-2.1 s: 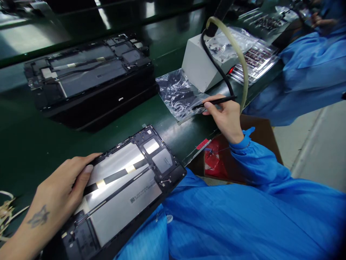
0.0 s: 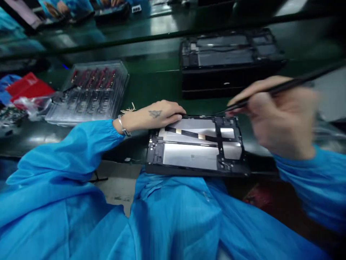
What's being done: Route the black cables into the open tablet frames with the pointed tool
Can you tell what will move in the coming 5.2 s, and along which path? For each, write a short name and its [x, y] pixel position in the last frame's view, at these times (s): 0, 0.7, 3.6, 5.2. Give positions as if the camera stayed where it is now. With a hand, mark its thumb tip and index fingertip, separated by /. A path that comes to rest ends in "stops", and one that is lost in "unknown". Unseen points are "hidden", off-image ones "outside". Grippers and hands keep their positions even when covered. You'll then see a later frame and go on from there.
open black tablet frame with silver battery: [197, 144] [186, 144] [193, 148] [193, 148]
black pointed tweezers: [281, 88] [214, 98] hidden [196, 101]
thin black flex cable: hidden hidden [127, 77] [184, 107]
left hand: [182, 116]/[187, 114] [176, 120]/[184, 120] [102, 69]/[119, 72] [114, 107]/[124, 107]
right hand: [251, 96]/[237, 101] [199, 103]/[200, 108] unknown

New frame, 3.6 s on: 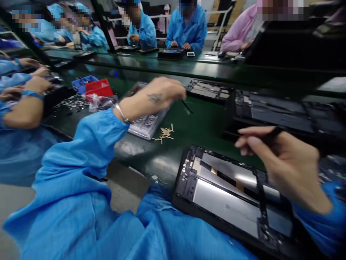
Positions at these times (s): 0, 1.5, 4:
black pointed tweezers: hidden [248, 149] [270, 160]
thin black flex cable: [186, 107] [232, 149] [219, 164]
left hand: [170, 97]/[180, 101] [161, 124]/[166, 126] [186, 176]/[186, 167]

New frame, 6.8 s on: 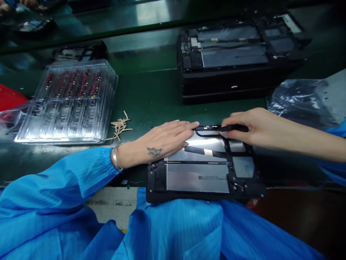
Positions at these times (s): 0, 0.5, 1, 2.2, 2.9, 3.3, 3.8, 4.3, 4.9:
open black tablet frame with silver battery: [203, 160] [202, 160] [200, 161] [198, 158] [217, 153] hidden [268, 132] [238, 131] [246, 135]
black pointed tweezers: hidden hidden hidden [250, 236] [236, 187] hidden outside [314, 150] [323, 166]
thin black flex cable: [204, 135] [205, 135] [208, 134] [208, 134] [225, 117] hidden hidden hidden hidden
left hand: [188, 144]/[192, 138] [187, 143]/[190, 138] [187, 138]/[199, 134] [206, 125]/[204, 127] [217, 112]/[214, 105] unknown

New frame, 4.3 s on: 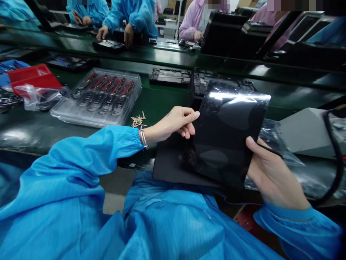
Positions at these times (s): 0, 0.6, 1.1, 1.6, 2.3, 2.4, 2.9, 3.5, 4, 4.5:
open black tablet frame with silver battery: [227, 134] [232, 134] [244, 136] [230, 147] [259, 118] [258, 118] [233, 140] [230, 139] [231, 139] [200, 136]
black pointed tweezers: [269, 149] [271, 154] [272, 172] [272, 190] [297, 184] [293, 190] [270, 186] [267, 184] [267, 183] [249, 155]
left hand: [201, 112]/[192, 123] [208, 111]/[192, 122] [215, 119]/[193, 125] [215, 125]/[196, 132] [212, 113]/[202, 113] [206, 117]/[203, 113] [197, 121]/[201, 125] [197, 124]/[200, 125] [198, 122]/[199, 125] [193, 118]/[199, 109]

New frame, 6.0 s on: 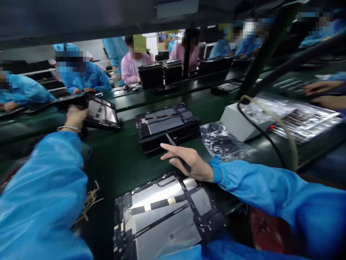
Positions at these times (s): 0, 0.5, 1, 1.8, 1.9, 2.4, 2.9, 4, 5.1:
open black tablet frame with silver battery: [165, 217] [165, 217] [165, 217] [160, 217] [160, 217] [158, 220] stops
black pointed tweezers: [177, 152] [181, 171] [187, 155] [174, 167] [174, 167] [175, 167] [172, 156] [169, 160] [169, 162]
open black tablet frame with silver battery: hidden [156, 107] [161, 117] stops
right hand: [170, 162]/[158, 145] [171, 174]/[160, 165] [173, 158]/[167, 155] [167, 175]/[162, 174] [167, 175]/[162, 175] [169, 175]/[162, 173] [166, 166]/[164, 162] [161, 169]/[160, 170] [161, 170]/[160, 170]

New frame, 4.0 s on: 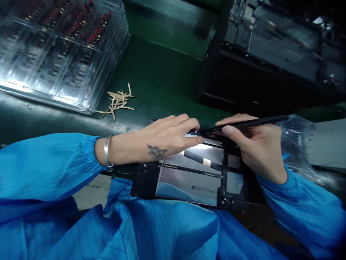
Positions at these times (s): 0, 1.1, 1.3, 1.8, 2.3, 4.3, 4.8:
open black tablet frame with silver battery: [190, 170] [193, 170] [196, 169] [201, 170] [202, 169] hidden [306, 157]
black pointed tweezers: [246, 124] [246, 127] [277, 123] [246, 142] [244, 140] hidden outside
left hand: [183, 139]/[196, 141] [185, 139]/[200, 139] [183, 139]/[198, 139] [198, 128]/[204, 128] [190, 132]/[199, 131] [231, 130]/[237, 123] [224, 128]/[227, 122]
right hand: [219, 126]/[215, 125] [220, 127]/[217, 125] [241, 122]/[237, 116] [218, 141]/[215, 136] [220, 139]/[216, 136] unknown

